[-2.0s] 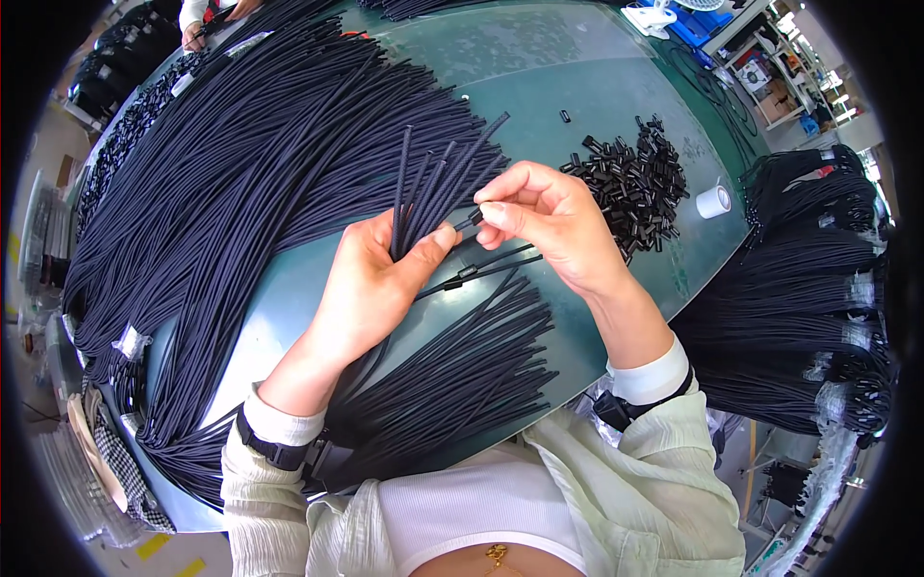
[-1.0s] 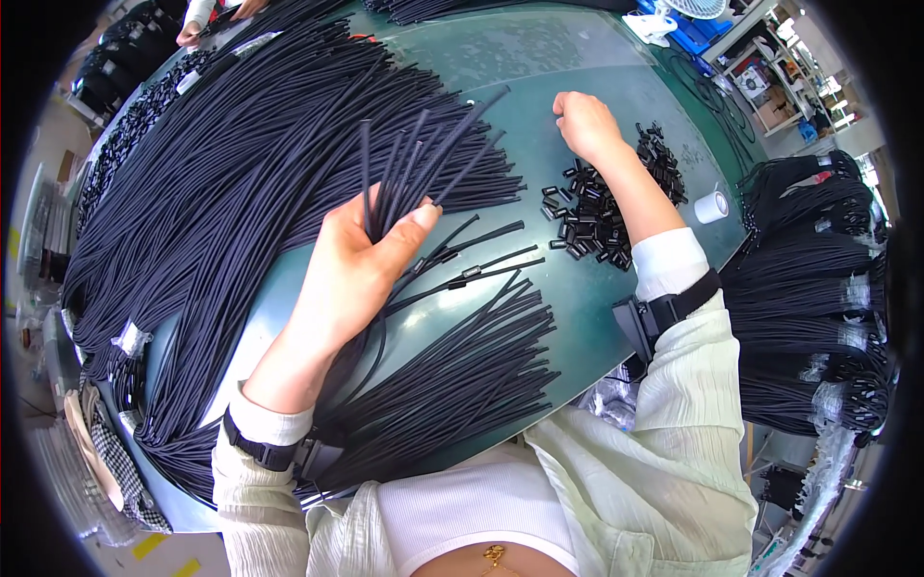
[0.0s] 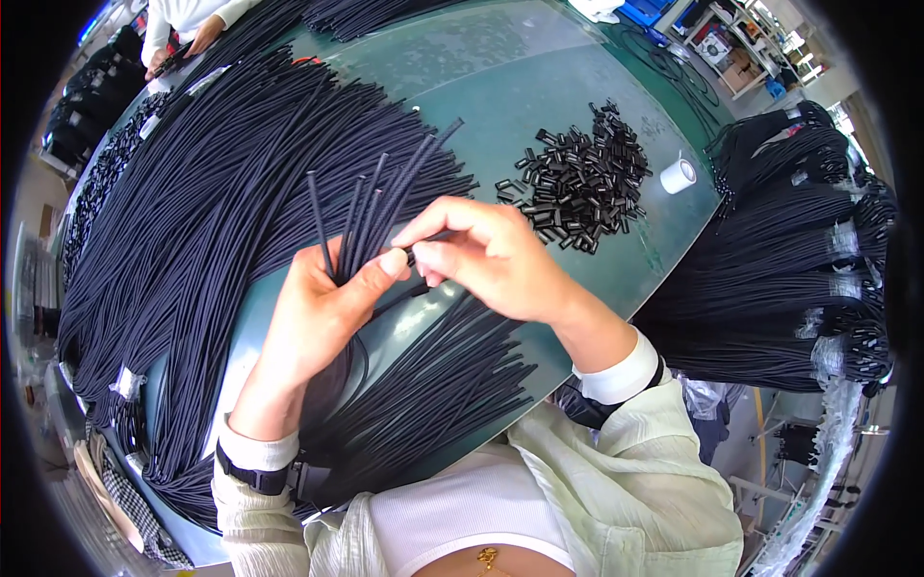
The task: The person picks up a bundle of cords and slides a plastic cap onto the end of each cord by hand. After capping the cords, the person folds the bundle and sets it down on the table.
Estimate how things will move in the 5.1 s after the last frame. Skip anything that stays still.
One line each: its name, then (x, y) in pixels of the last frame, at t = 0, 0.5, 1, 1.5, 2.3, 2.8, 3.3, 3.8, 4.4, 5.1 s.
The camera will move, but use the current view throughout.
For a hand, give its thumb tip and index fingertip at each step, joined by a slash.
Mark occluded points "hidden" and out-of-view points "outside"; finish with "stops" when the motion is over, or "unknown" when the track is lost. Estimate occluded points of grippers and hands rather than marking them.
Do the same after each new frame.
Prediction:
bundle of black cords: (346, 274) (322, 252) (340, 253) (348, 267) (329, 267) (326, 257) (328, 265) (345, 274) (341, 239) (335, 250)
small black plastic cap: hidden hidden hidden hidden hidden hidden (445, 200) (404, 270) hidden hidden
left hand: (396, 259)/(399, 274) (358, 225)/(373, 233) (384, 230)/(395, 236) (394, 246)/(393, 255) (380, 253)/(379, 268) (371, 232)/(374, 244) (377, 237)/(375, 245) (386, 259)/(391, 273) (383, 221)/(389, 223) (386, 229)/(378, 240)
right hand: (417, 256)/(406, 251) (508, 177)/(504, 167) (516, 183)/(514, 170) (465, 188)/(449, 181) (465, 222)/(455, 220) (471, 174)/(475, 170) (449, 198)/(451, 200) (399, 250)/(404, 246) (528, 141)/(530, 129) (509, 111)/(488, 107)

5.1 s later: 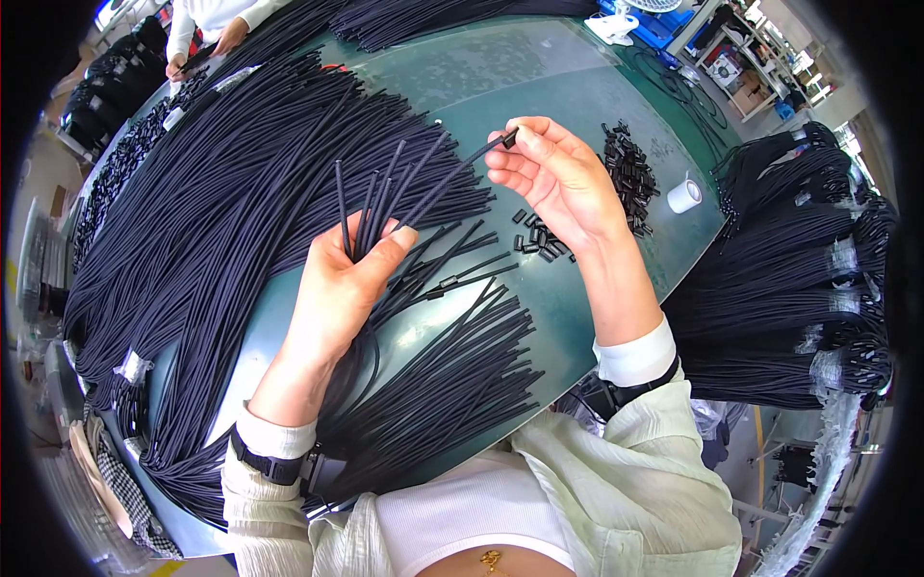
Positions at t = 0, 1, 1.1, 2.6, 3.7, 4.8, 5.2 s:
bundle of black cords: (361, 248) (372, 256) (372, 256) (376, 229) (398, 227) (385, 261) (381, 265)
small black plastic cap: (510, 138) (423, 240) (423, 240) hidden hidden hidden hidden
left hand: (409, 232)/(402, 242) (417, 246)/(415, 263) (419, 246)/(417, 263) (428, 207)/(423, 215) (441, 211)/(439, 239) (440, 257)/(434, 266) (439, 263)/(429, 278)
right hand: (527, 129)/(507, 125) (446, 241)/(433, 225) (440, 245)/(430, 227) (533, 159)/(519, 152) (487, 194)/(471, 191) (507, 218)/(504, 221) (511, 219)/(508, 223)

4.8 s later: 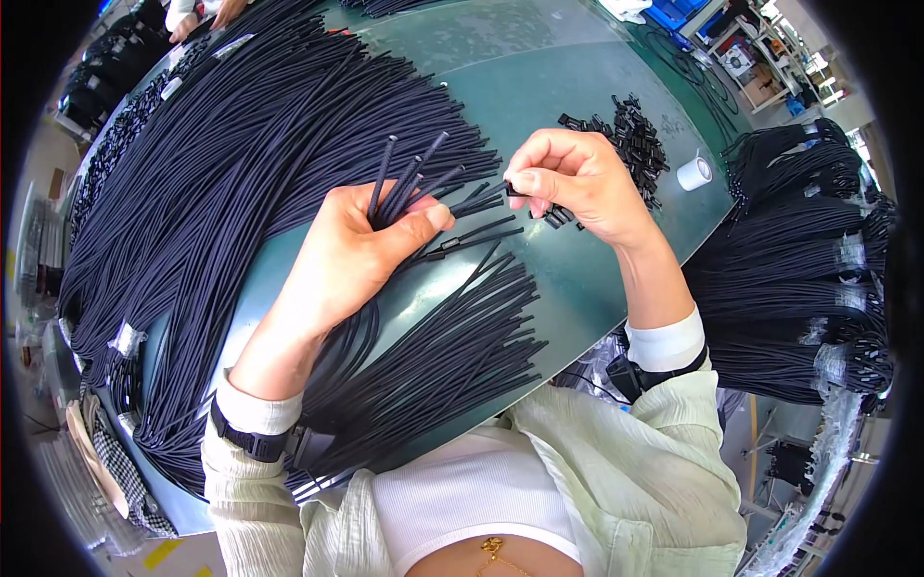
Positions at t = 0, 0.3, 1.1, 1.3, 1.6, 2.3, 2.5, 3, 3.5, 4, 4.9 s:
bundle of black cords: (384, 216) (380, 220) (340, 197) (362, 171) (382, 209) (404, 216) (367, 206) (394, 221) (415, 234) (415, 239) (387, 254)
small black plastic cap: hidden hidden hidden hidden hidden hidden hidden (544, 216) (535, 185) (498, 208) hidden
left hand: (443, 213)/(436, 223) (441, 219)/(430, 235) (387, 177)/(390, 196) (394, 170)/(409, 189) (423, 186)/(434, 204) (449, 204)/(447, 223) (403, 198)/(404, 215) (436, 199)/(442, 215) (462, 221)/(457, 232) (465, 226)/(461, 235) (424, 235)/(426, 265)
right hand: (516, 175)/(512, 178) (519, 174)/(515, 180) (512, 154)/(517, 148) (541, 203)/(540, 190) (512, 190)/(511, 179) (465, 200)/(458, 190) (498, 181)/(488, 175) (552, 222)/(557, 209) (543, 180)/(533, 171) (510, 204)/(504, 195) (490, 219)/(479, 216)

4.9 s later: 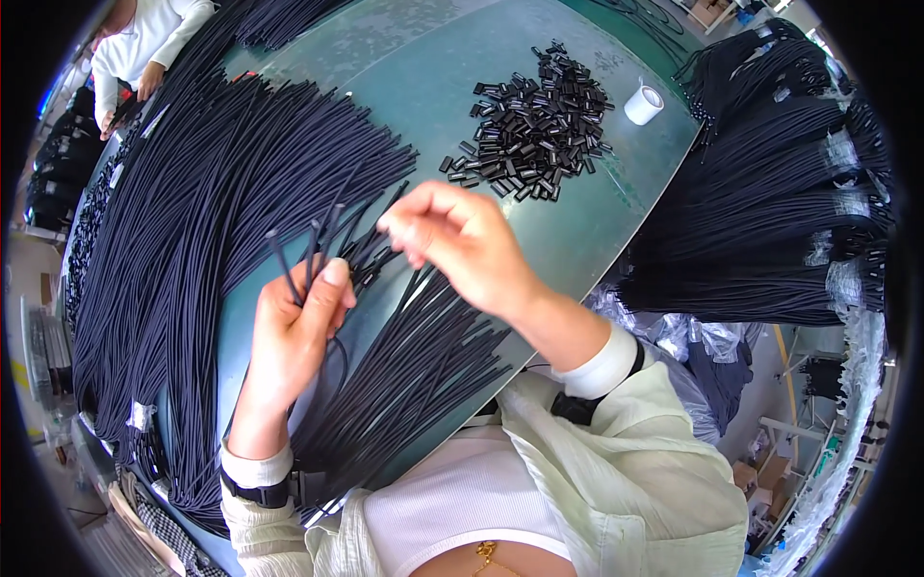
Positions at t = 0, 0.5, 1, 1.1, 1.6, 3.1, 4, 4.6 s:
bundle of black cords: (308, 288) (269, 248) (305, 250) (305, 249) (316, 258) (311, 272) (326, 294) (279, 229)
small black plastic cap: hidden hidden (380, 167) (380, 171) (360, 237) hidden hidden hidden
left hand: (336, 260)/(352, 287) (281, 215)/(315, 226) (329, 217)/(348, 233) (329, 216)/(347, 233) (351, 235)/(364, 255) (343, 243)/(353, 258) (368, 280)/(376, 298) (290, 233)/(318, 239)
right hand: (396, 225)/(388, 223) (447, 167)/(450, 154) (393, 152)/(384, 148) (392, 158)/(386, 152) (373, 237)/(367, 226) (390, 171)/(384, 161) (383, 269)/(374, 257) (443, 163)/(441, 152)

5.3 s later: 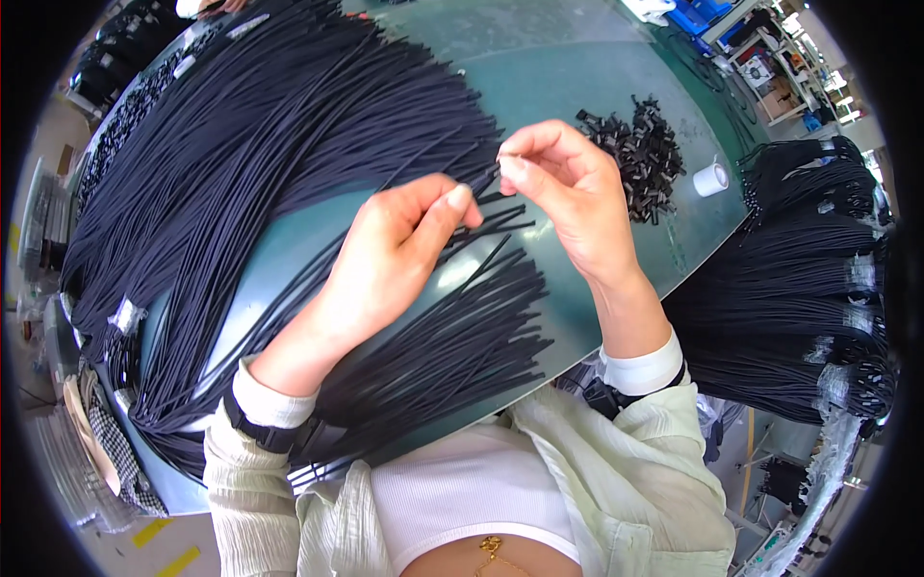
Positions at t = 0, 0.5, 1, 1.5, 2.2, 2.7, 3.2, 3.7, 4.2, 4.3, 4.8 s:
bundle of black cords: (426, 238) (386, 244) (396, 253) (412, 245) (370, 220) (41, 222) (133, 272) (122, 280) (198, 317) (200, 346) (263, 296)
left hand: (465, 197)/(470, 227) (393, 237)/(378, 218) (380, 289)/(370, 244) (384, 281)/(377, 251) (353, 260)/(341, 220) unknown
right hand: (521, 154)/(511, 145) (545, 149)/(541, 141) (477, 214)/(438, 180) (490, 219)/(481, 193) (448, 174)/(463, 157) unknown

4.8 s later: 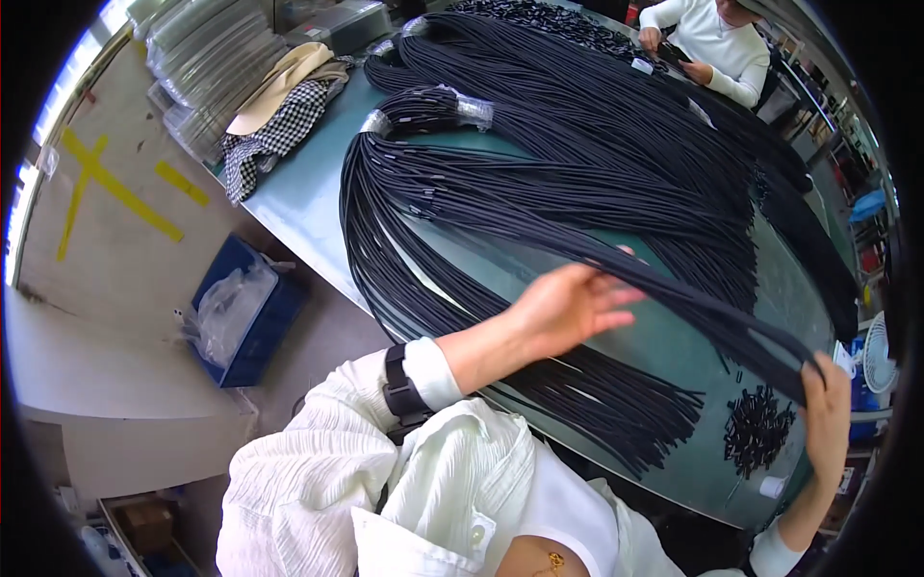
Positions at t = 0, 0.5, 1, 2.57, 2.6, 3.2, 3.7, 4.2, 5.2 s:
bundle of black cords: (577, 248) (514, 242) (483, 236) (468, 213) (473, 218) (481, 226) (485, 242) (459, 230) (462, 232)
left hand: (591, 253)/(622, 253) (446, 199)/(460, 185) (451, 213)/(475, 194) (420, 171)/(453, 174) (440, 182)/(476, 186) (444, 184)/(478, 184) (453, 198)/(477, 200) (465, 205)/(494, 209) (522, 236)/(539, 233)
right hand: (812, 375)/(816, 358) (758, 368)/(761, 360) (512, 245)/(519, 259) (509, 223)/(514, 264) (504, 222)/(506, 262) (493, 222)/(496, 253) (469, 169)/(477, 191) (399, 192)/(432, 199) (386, 198)/(394, 198)

